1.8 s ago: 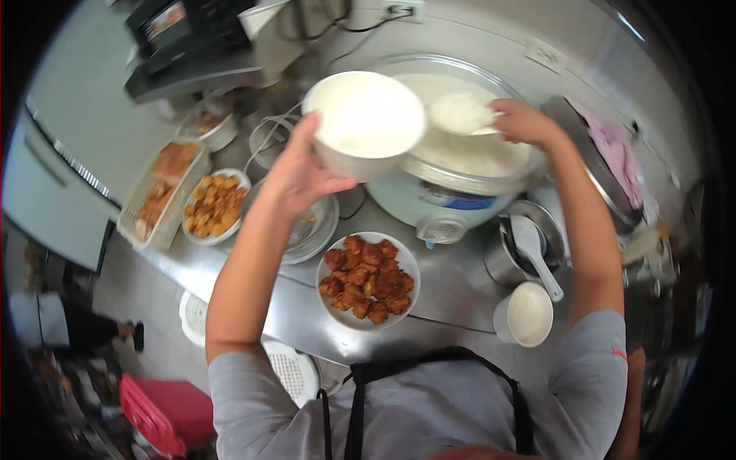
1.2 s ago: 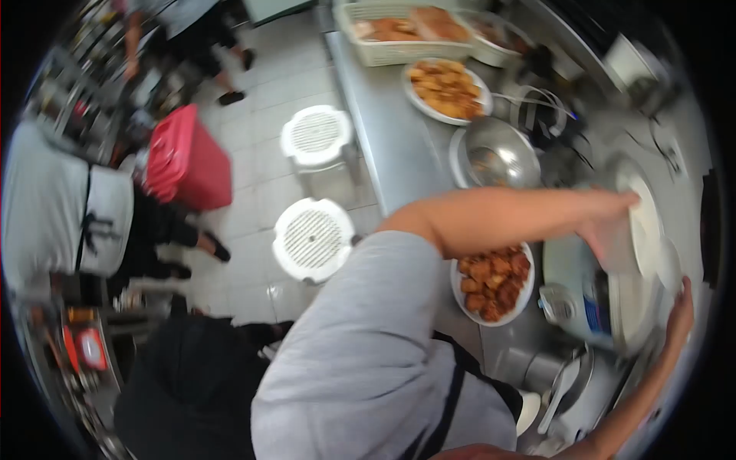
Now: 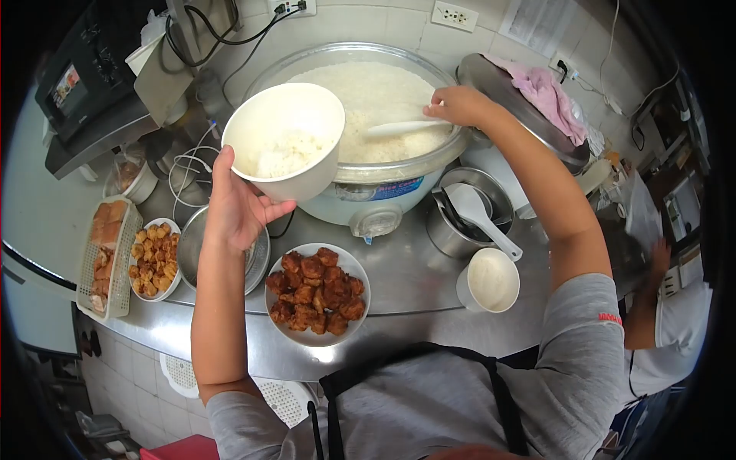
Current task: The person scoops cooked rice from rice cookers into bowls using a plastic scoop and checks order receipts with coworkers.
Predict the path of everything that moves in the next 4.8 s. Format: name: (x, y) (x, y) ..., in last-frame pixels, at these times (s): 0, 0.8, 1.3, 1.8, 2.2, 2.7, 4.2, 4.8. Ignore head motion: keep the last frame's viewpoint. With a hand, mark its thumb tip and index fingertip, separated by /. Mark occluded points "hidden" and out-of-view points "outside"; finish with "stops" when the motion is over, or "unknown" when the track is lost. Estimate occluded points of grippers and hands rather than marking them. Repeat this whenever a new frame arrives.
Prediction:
white paper rice bowl: (284, 140) (284, 141) (283, 141) (283, 141) (273, 173) (289, 229) (362, 253) (403, 262)
white plastic rice scoop: (416, 125) (411, 140) (415, 138) (431, 95) (427, 131) (388, 117) (394, 151) (439, 222)
right hand: (432, 112)/(437, 106) (429, 122)/(427, 120) (426, 99)/(431, 100) (446, 86)/(439, 85) (442, 125)/(437, 118) (399, 115)/(401, 117) (410, 134)/(406, 132) (476, 216)/(456, 209)

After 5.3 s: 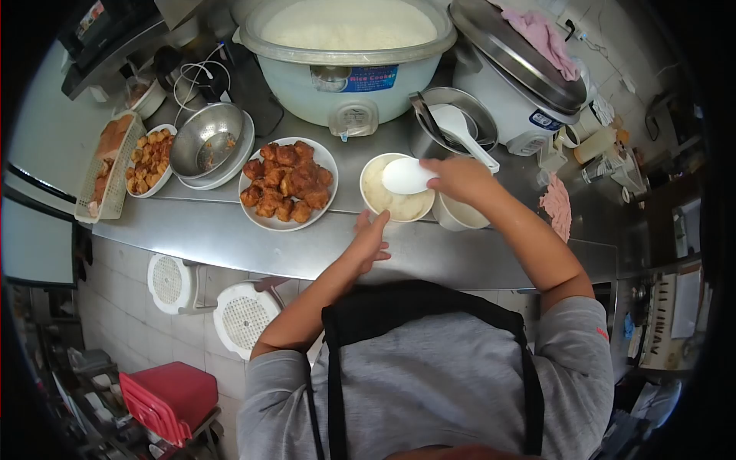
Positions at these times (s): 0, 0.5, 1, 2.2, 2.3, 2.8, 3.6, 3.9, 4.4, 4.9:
white plastic rice scoop: (423, 176) (407, 171) (411, 190) (396, 172) (396, 173) (411, 171) (418, 178) (421, 180) (454, 162) (455, 129)
left hand: (389, 212)/(367, 213) (374, 182)/(369, 174) (369, 165)/(364, 155) (375, 160)/(369, 148) (376, 156)/(378, 150) (366, 178)/(367, 167) (371, 155)/(374, 145) (368, 151)/(373, 143) (373, 152)/(380, 142) (376, 151)/(383, 143)
right hand: (433, 185)/(428, 168) (416, 182)/(417, 175) (422, 202)/(423, 194) (407, 187)/(416, 181) (402, 189)/(414, 183) (420, 187)/(429, 183) (437, 193)/(441, 187) (441, 192)/(443, 185) (440, 183)/(437, 172) (472, 151)/(468, 149)

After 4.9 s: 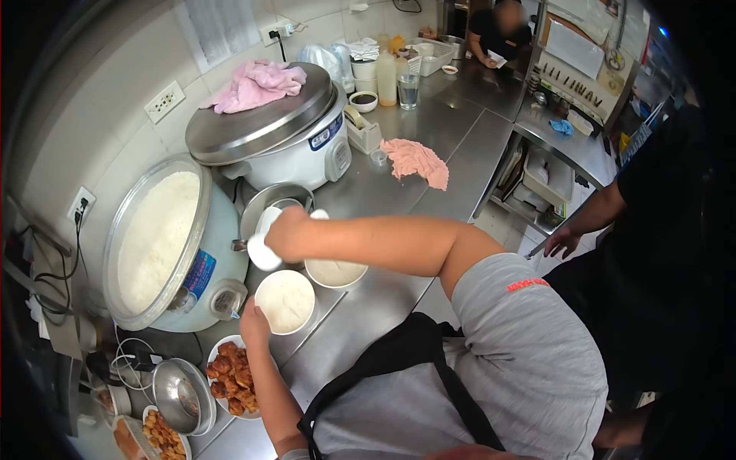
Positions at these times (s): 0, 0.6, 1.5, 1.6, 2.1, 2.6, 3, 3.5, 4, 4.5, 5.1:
white paper rice bowl: (285, 302) (285, 303) (288, 302) (286, 304) (297, 297) (307, 291) (310, 290) (313, 284) stops
white paper rice bowl: (337, 268) (337, 268) (337, 268) (337, 268) (337, 268) (337, 268) (337, 268) (344, 257) stops
white plastic rice scoop: (268, 246) (307, 185) (300, 217) stops
left hand: (256, 307)/(254, 295) (255, 307)/(252, 296) (256, 307)/(253, 299) (254, 307)/(249, 300) (277, 306)/(253, 303) (290, 302)/(266, 299) (318, 292)/(294, 289) (319, 281)/(303, 283) stops
right hand: (291, 247)/(289, 246) (317, 188)/(309, 175) (419, 211)/(420, 210) (450, 222)/(450, 224) (485, 243)/(484, 244) (486, 247)/(484, 248) (495, 278)/(496, 277) (489, 286)/(492, 284) (489, 287)/(491, 286) (493, 291)/(495, 290) (483, 313)/(487, 312)

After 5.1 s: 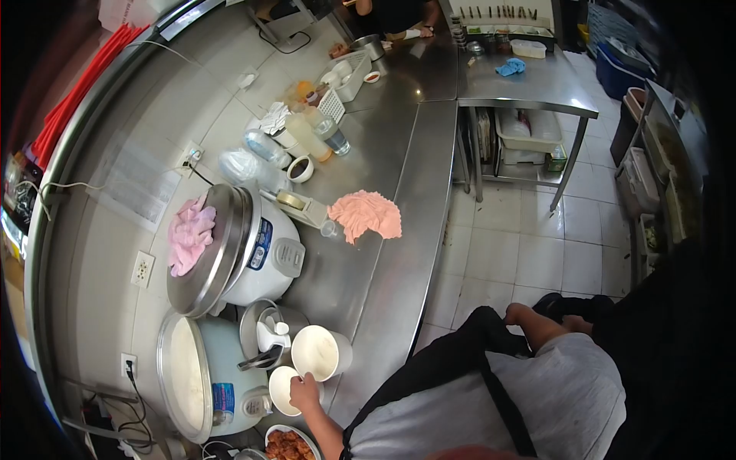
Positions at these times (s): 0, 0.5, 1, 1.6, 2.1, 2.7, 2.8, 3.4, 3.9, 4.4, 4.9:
white paper rice bowl: (287, 391) (301, 388) (346, 318) (377, 194) (366, 146) (370, 124) stops
white paper rice bowl: (319, 353) (332, 347) (387, 276) (420, 173) (398, 128) (400, 108) stops
left hand: (307, 375)/(302, 379) (318, 365)/(314, 372) (368, 293)/(364, 304) (400, 176)/(396, 187) (382, 132)/(378, 141) (331, 66)/(319, 78) (284, 33)/(264, 30) (244, 11)/(226, 8) (249, 8)/(230, 3) (256, 6)/(237, 1) (252, 11)/(233, 4)
right hand: (503, 324)/(509, 318) (506, 333)/(511, 330) (532, 250)/(538, 250) (537, 145)/(543, 148) (536, 90)/(541, 93) stops

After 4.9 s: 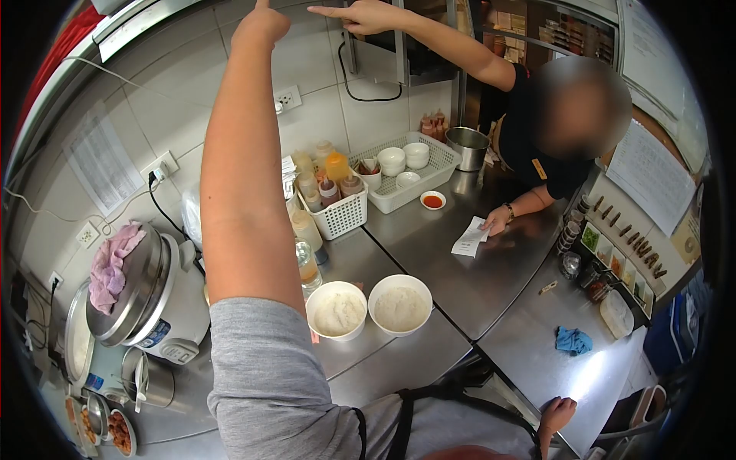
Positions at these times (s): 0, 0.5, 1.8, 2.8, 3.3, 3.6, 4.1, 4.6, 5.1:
printed order receipt: hidden hidden (399, 12) (399, 12) (399, 6) (448, 68) (497, 253) (403, 208) (246, 15)
printed order receipt: hidden hidden hidden hidden hidden (442, 40) (502, 219) (307, 262) (242, 343)
printed order receipt: hidden hidden hidden hidden hidden (435, 19) (493, 211) (276, 237) (213, 346)
left hand: (274, 25)/outside (272, 25)/outside (406, 135)/(397, 102) (438, 38)/(420, 24) (412, 17)/(403, 16) (459, 74)/(453, 76) (491, 252)/(498, 248) (303, 262)/(322, 247) (237, 345)/(249, 336)
right hand: (561, 399)/(561, 405) (560, 399)/(561, 405) (562, 397)/(563, 402) (537, 304)/(543, 284) (509, 293)/(510, 282) (509, 294)/(511, 283) (514, 243)/(509, 238) (417, 198)/(404, 181) (239, 5)/outside

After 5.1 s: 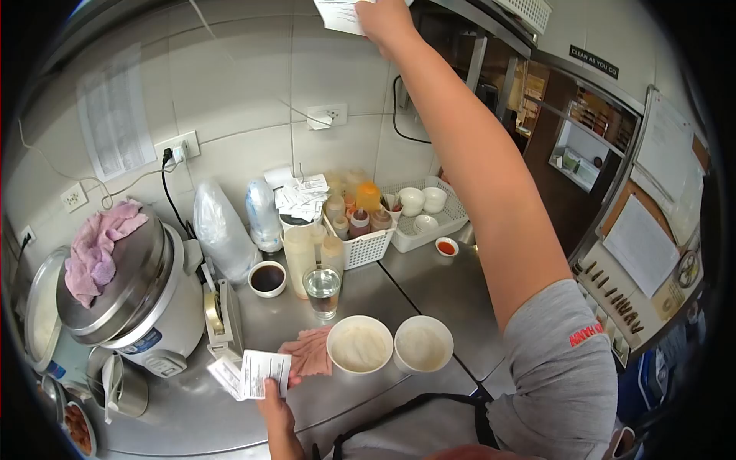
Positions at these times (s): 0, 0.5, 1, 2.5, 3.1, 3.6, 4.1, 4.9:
printed order receipt: (345, 14) (328, 3) hidden hidden hidden hidden hidden hidden
printed order receipt: (266, 375) (308, 359) (516, 421) hidden hidden hidden hidden hidden
printed order receipt: (229, 375) (262, 366) (500, 402) hidden hidden hidden hidden hidden
left hand: (263, 377)/(272, 366) (313, 365)/(322, 351) (510, 431)/(516, 422) unknown
right hand: (366, 2)/outside (378, 2)/outside (541, 404)/(517, 402) unknown

